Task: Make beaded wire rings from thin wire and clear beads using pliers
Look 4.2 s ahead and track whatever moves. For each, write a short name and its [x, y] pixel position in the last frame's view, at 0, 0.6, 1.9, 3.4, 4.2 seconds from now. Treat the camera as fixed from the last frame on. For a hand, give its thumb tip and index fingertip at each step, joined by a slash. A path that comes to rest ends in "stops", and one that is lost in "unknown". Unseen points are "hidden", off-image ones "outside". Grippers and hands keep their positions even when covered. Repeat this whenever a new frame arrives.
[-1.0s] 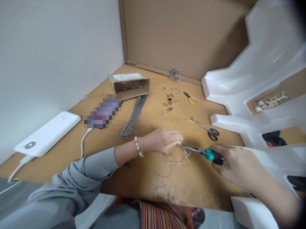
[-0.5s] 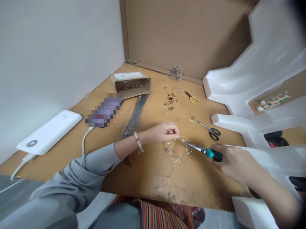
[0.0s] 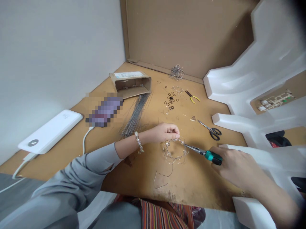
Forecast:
green-handled needle-nose pliers: [206, 154] [200, 134] [194, 137] [188, 141] [195, 139]
left hand: [179, 137]/[177, 138] [179, 141]/[177, 142] [174, 144]/[177, 144] [176, 145]/[180, 145] [177, 145]/[179, 145]
right hand: [218, 161]/[214, 159] [193, 144]/[195, 142] [183, 143]/[185, 141] [182, 144]/[182, 143] [185, 143]/[186, 143]

